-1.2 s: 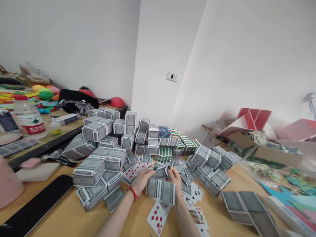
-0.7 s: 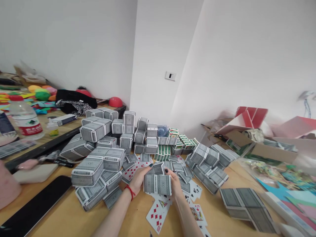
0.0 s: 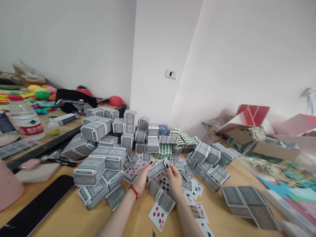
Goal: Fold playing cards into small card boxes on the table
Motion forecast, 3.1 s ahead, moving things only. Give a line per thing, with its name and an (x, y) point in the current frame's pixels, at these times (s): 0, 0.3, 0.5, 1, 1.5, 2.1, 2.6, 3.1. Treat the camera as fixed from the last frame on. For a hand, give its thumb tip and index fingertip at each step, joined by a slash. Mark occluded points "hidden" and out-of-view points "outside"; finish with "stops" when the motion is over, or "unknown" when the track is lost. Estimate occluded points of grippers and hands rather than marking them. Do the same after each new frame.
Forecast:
folded grey-backed playing card piece: (157, 169) (153, 163) (153, 164) (152, 166) (153, 166) (155, 167) stops
flat grey-backed playing card piece: (161, 196) (161, 196) (161, 196) (153, 199) (159, 183) (162, 190) stops
left hand: (153, 164)/(158, 168) (149, 162)/(152, 163) (149, 163)/(155, 162) (152, 168)/(154, 162) (151, 166)/(153, 161) (155, 171)/(157, 161) stops
right hand: (168, 167)/(167, 163) (173, 167)/(169, 172) (162, 178)/(160, 182) (157, 203)/(156, 197) (163, 191)/(159, 183) (163, 194)/(162, 198) stops

